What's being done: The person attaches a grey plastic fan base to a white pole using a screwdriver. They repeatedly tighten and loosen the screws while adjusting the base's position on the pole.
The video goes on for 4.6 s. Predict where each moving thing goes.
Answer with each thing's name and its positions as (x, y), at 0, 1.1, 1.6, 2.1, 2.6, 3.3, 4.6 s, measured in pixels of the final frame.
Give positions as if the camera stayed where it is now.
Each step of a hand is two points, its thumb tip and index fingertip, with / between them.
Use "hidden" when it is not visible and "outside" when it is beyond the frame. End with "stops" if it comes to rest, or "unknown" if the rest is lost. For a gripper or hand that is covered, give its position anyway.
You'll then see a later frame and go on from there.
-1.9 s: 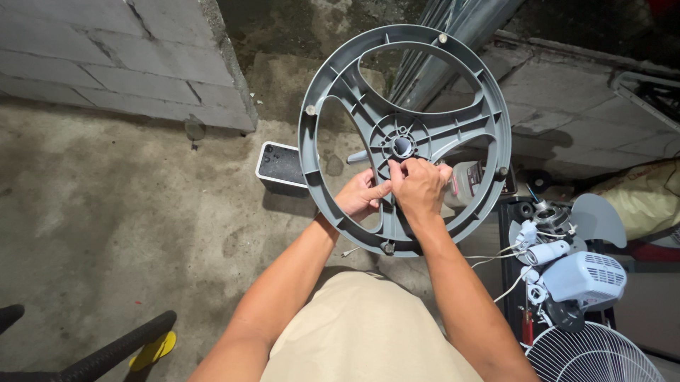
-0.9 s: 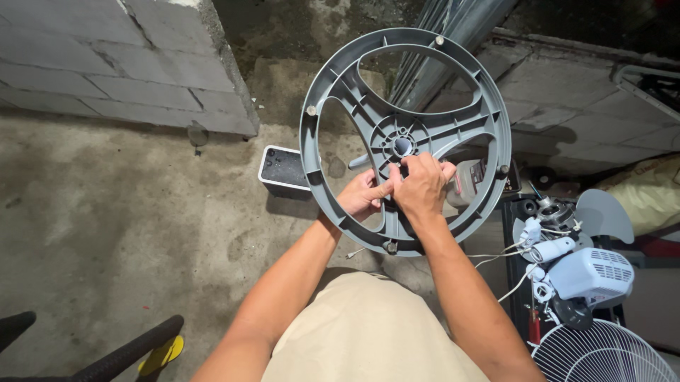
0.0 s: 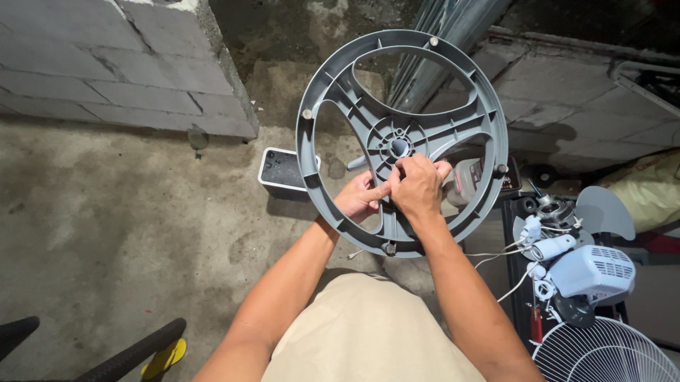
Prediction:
grey round fan base with white pole: (399, 145) (402, 145) (394, 141) (377, 133) (375, 131) (375, 135) (377, 145)
left hand: (389, 184)/(391, 177) (391, 183)/(392, 177) (394, 186)/(393, 165) (371, 165)/(359, 147) (349, 151)/(348, 130) (351, 148)/(355, 124) (360, 156)/(364, 164)
right hand: (393, 169)/(398, 167) (392, 164)/(403, 173) (378, 159)/(401, 148) (445, 124)/(435, 111) (360, 104)/(383, 73) (361, 123)/(371, 113) (374, 139)/(387, 130)

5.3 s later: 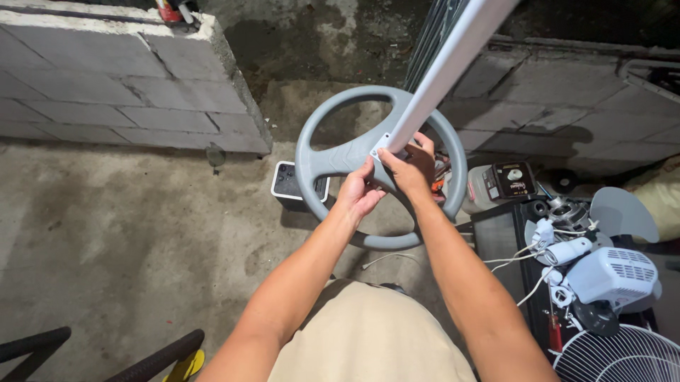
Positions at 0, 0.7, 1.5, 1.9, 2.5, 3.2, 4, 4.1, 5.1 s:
grey round fan base with white pole: (386, 157) (389, 162) (396, 164) (392, 161) (392, 158) (395, 158) (400, 163) stops
left hand: (367, 157)/(377, 157) (369, 160)/(380, 160) (373, 160)/(389, 160) (368, 160)/(384, 160) (366, 160)/(383, 157) (368, 159)/(383, 158) (375, 162)/(390, 162) stops
right hand: (380, 153)/(393, 145) (382, 161)/(407, 140) (393, 174)/(397, 170) (376, 161)/(385, 162) (372, 158)/(385, 159) (371, 158)/(385, 156) (380, 162)/(392, 159) (379, 160)/(393, 159) (387, 163)/(398, 168)

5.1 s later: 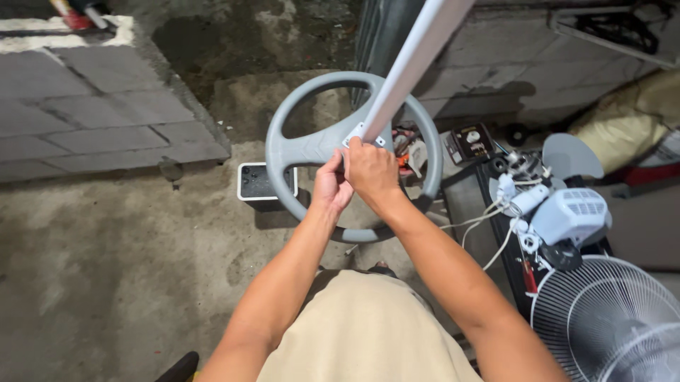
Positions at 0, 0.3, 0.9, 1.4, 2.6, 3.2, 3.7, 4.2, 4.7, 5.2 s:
grey round fan base with white pole: (359, 147) (367, 151) (394, 161) (394, 162) (369, 155) (354, 153) (352, 153) (351, 150) stops
red-handled screwdriver: (527, 273) (527, 273) (525, 260) (523, 254) (436, 143) (360, 143) hidden hidden hidden hidden
left hand: (335, 150)/(349, 147) (344, 149)/(362, 147) (372, 158)/(390, 157) (372, 160)/(389, 157) (349, 158)/(364, 151) (335, 158)/(349, 151) (333, 156)/(350, 149) (332, 154)/(347, 146) stops
right hand: (346, 150)/(358, 153) (407, 153)/(416, 158) (526, 240)/(535, 237) (522, 256)/(531, 263) (443, 154)/(443, 133) (377, 141)/(366, 135) (348, 130)/(358, 117) (342, 127)/(348, 112) (329, 123)/(343, 108) (328, 111)/(338, 101)

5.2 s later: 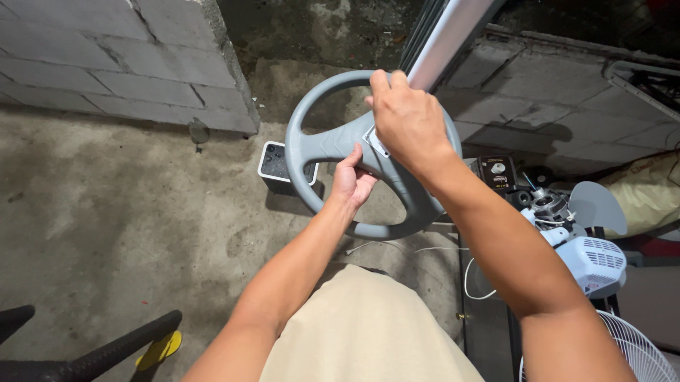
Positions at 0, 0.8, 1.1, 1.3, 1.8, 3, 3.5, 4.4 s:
right hand: (371, 101)/(384, 94) (386, 104)/(390, 95) (379, 103)/(398, 103) (394, 114)/(399, 104) (374, 110)/(395, 103) (378, 108)/(393, 99) (378, 103)/(397, 97) (385, 114)/(394, 106)

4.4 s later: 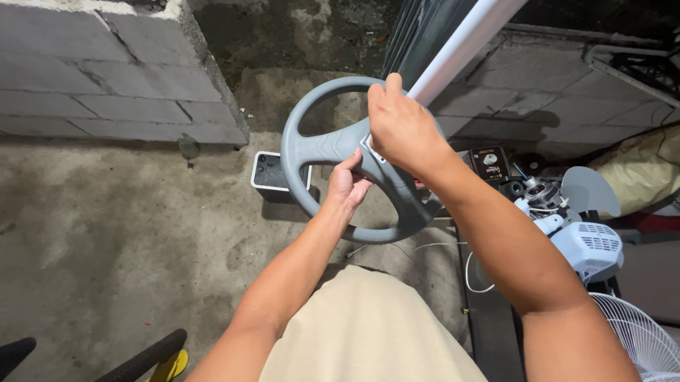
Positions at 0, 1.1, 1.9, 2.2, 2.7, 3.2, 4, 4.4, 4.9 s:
grey round fan base with white pole: (371, 151) (370, 150) (372, 148) (371, 147) (372, 148) (375, 149) (402, 159) (416, 164) (417, 166)
red-handled screwdriver: hidden hidden hidden hidden hidden (397, 120) (577, 243) (555, 293) (538, 294)
left hand: (357, 149)/(369, 146) (354, 146)/(367, 144) (357, 146)/(369, 143) (356, 145)/(368, 142) (356, 145)/(369, 142) (360, 145)/(371, 142) (386, 151)/(395, 151) (397, 155)/(407, 156) (397, 158)/(407, 159)
right hand: (375, 113)/(383, 104) (370, 106)/(384, 96) (363, 100)/(381, 93) (367, 105)/(377, 94) (364, 105)/(376, 95) (398, 105)/(405, 102) (588, 261)/(598, 261) (553, 305)/(564, 299) (532, 299)/(545, 296)

